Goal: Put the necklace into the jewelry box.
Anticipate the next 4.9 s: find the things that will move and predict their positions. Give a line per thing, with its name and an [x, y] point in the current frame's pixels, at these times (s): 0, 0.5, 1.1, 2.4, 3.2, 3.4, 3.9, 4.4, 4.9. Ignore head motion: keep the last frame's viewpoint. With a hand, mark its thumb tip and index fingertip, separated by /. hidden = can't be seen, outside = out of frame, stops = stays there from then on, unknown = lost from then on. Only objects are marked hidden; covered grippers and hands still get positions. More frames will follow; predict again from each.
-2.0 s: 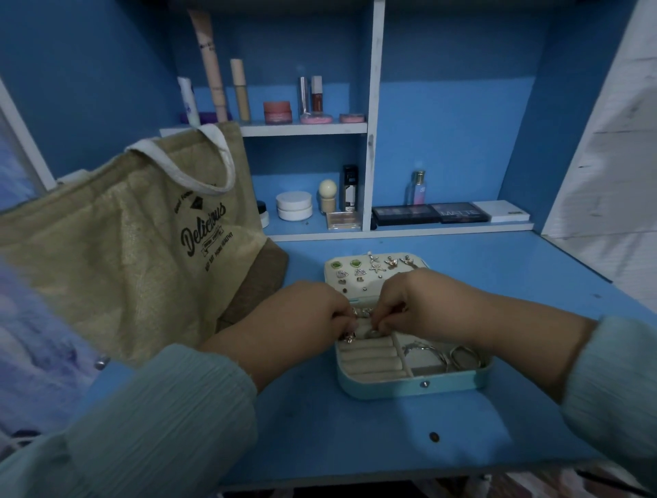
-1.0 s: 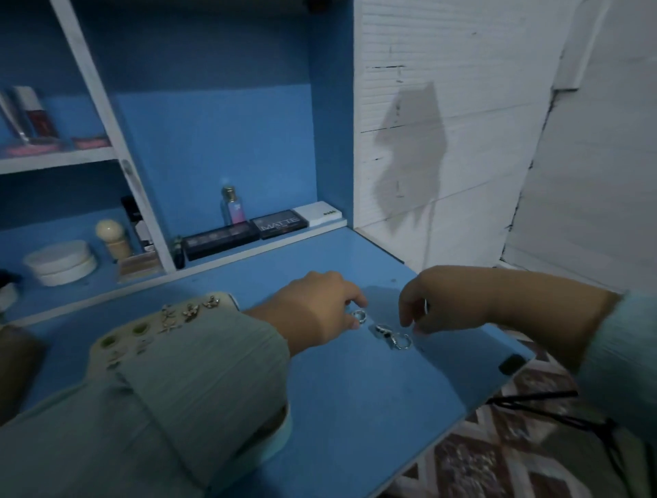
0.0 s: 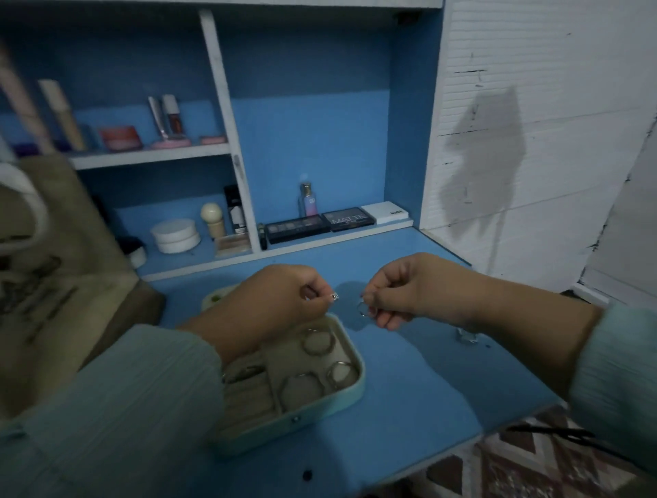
small silver ring: [334, 297] [219, 379] [222, 392] [224, 407] [238, 403] [234, 401] [229, 405] [224, 409] hidden
wide silver ring with dark pattern: [364, 307] [260, 364] [247, 374] [248, 394] [251, 397] [250, 396] [251, 400] [253, 393] hidden
left hand: [335, 299]/[335, 303] [227, 361]/[231, 356] [223, 383]/[233, 374] [233, 397]/[246, 381] [237, 397]/[255, 380] [232, 398]/[246, 382] [223, 406]/[244, 395] [223, 395]/[236, 385] [365, 320]/[363, 321]
right hand: [364, 300]/[365, 308] [260, 369]/[248, 360] [243, 383]/[229, 365] [240, 398]/[230, 390] [240, 399]/[231, 393] [242, 400]/[232, 393] [242, 408]/[235, 403] [249, 388]/[241, 388] [399, 327]/[404, 332]

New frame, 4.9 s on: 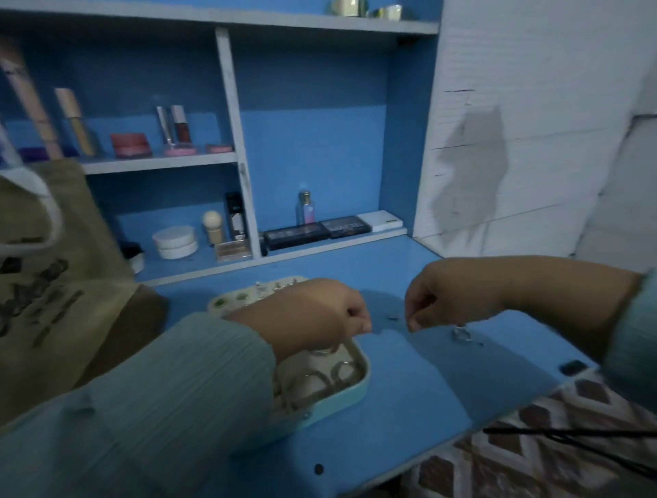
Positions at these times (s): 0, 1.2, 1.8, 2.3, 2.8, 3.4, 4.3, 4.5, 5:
thin silver ring: [393, 318] [379, 309] [251, 380] [244, 415] [251, 417] [252, 419] [250, 419] [245, 421] [245, 421]
silver band ring: [462, 335] [414, 311] [285, 379] [267, 402] [264, 409] [268, 411] [263, 411] [270, 409] [270, 409]
left hand: [372, 319]/[368, 321] [377, 302]/[372, 311] [254, 379]/[246, 382] [250, 409]/[253, 403] [254, 414]/[258, 406] [249, 420]/[256, 408] [247, 413]/[259, 398] [237, 400]/[250, 404] [207, 319]/[207, 327]
right hand: [404, 325]/[408, 330] [411, 310]/[415, 310] [282, 366]/[273, 370] [269, 395]/[265, 396] [261, 407]/[264, 408] [266, 412]/[262, 411] [259, 406]/[246, 413] [263, 393]/[254, 394] [315, 290]/[319, 290]

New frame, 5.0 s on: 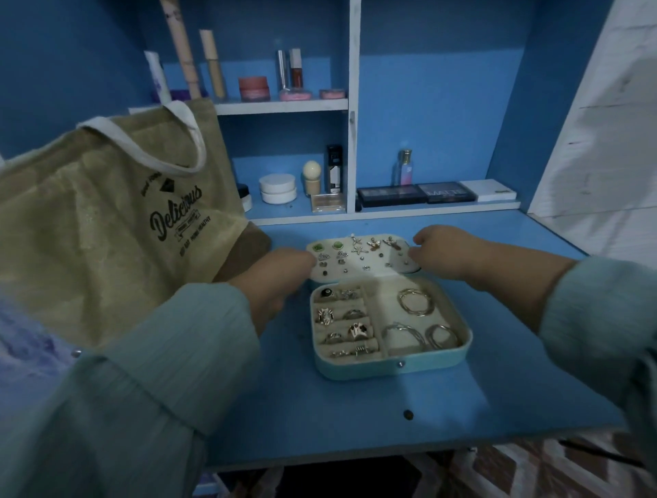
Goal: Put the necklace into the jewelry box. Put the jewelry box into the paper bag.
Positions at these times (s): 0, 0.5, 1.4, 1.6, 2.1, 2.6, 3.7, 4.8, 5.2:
mint green jewelry box: [380, 318] [380, 315] [388, 321] [388, 317] [390, 317] [386, 312] [394, 291] stops
left hand: [308, 259]/[310, 265] [330, 250]/[334, 253] [341, 269]/[352, 273] [336, 298]/[330, 268] [346, 316]/[333, 280] [338, 312]/[342, 292] [360, 283]/[365, 252] [381, 332]/[383, 260] [379, 300]/[359, 257]
right hand: [414, 249]/[415, 251] [421, 249]/[419, 250] [438, 258]/[434, 264] [441, 285]/[432, 279] [434, 299]/[432, 273] [444, 302]/[450, 271] [446, 299]/[412, 264] [399, 338]/[402, 278] [411, 306]/[401, 273]

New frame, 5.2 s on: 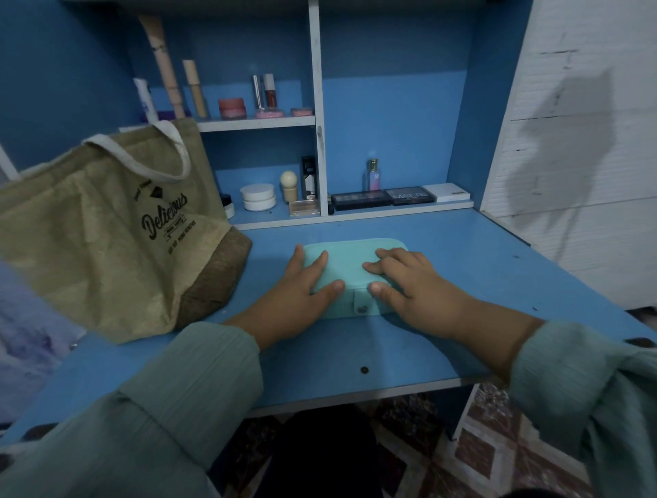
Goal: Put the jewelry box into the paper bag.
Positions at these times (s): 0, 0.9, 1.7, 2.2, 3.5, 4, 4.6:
tan tote bag with white handles: [125, 234] [149, 240] [195, 198] [263, 181] [338, 192] [346, 197] [346, 203]
left hand: [342, 281]/[326, 248] [43, 133]/[49, 144] [109, 125]/[133, 128] [194, 93]/[210, 101] [267, 156]/[277, 156] [293, 171]/[281, 180] [294, 187]/[281, 197]
right hand: [367, 285]/[361, 260] [135, 120]/[129, 103] [228, 137]/[232, 142] [303, 136]/[294, 139] [345, 150]/[372, 159] [366, 249]/[402, 246] [358, 256]/[394, 267]

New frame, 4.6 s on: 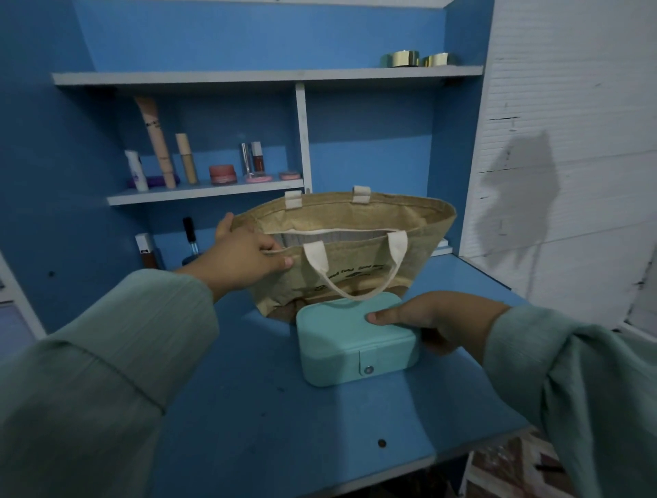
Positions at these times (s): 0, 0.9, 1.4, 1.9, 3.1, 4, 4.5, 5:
mint green jewelry box: [357, 339] [445, 295] [482, 214] [416, 151] [325, 214] [348, 227] [345, 229] [342, 232]
tan tote bag with white handles: [341, 262] [343, 260] [333, 266] [360, 267] [336, 265] [338, 260] [337, 266] [332, 233]
left hand: [293, 252]/[281, 263] [301, 230]/[287, 232] [307, 255]/[304, 262] [302, 295]/[309, 280] [296, 241]/[297, 234] [294, 232]/[292, 227] [277, 220]/[271, 218] [256, 193]/[250, 193]
right hand: [361, 318]/[392, 322] [456, 257]/[473, 264] [499, 168]/[512, 176] [437, 108]/[458, 122] [328, 226]/[345, 228] [361, 236]/[366, 235] [376, 197]/[377, 199] [401, 173]/[400, 175]

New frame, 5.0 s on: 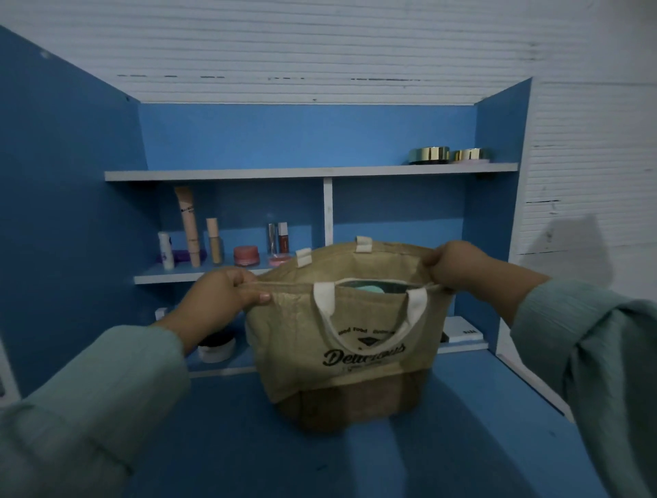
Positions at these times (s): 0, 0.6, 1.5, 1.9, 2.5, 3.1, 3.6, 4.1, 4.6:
tan tote bag with white handles: [349, 341] [342, 377] [332, 386] [343, 382] [369, 383] [366, 388] [366, 394] [367, 392] [367, 380]
left hand: [272, 293]/[265, 294] [266, 324]/[264, 314] [246, 317]/[255, 332] [361, 311]/[351, 329] [410, 321]/[407, 334] [375, 332]/[370, 344] [376, 342]/[379, 343] [339, 336]/[338, 337] [275, 298]/[257, 296]
right hand: [429, 277]/[427, 275] [417, 289]/[423, 294] [351, 340]/[337, 342] [422, 307]/[410, 315] [430, 321]/[439, 303] [438, 324]/[405, 285] [413, 348]/[389, 333] [419, 342]/[408, 341] [433, 334]/[421, 313]

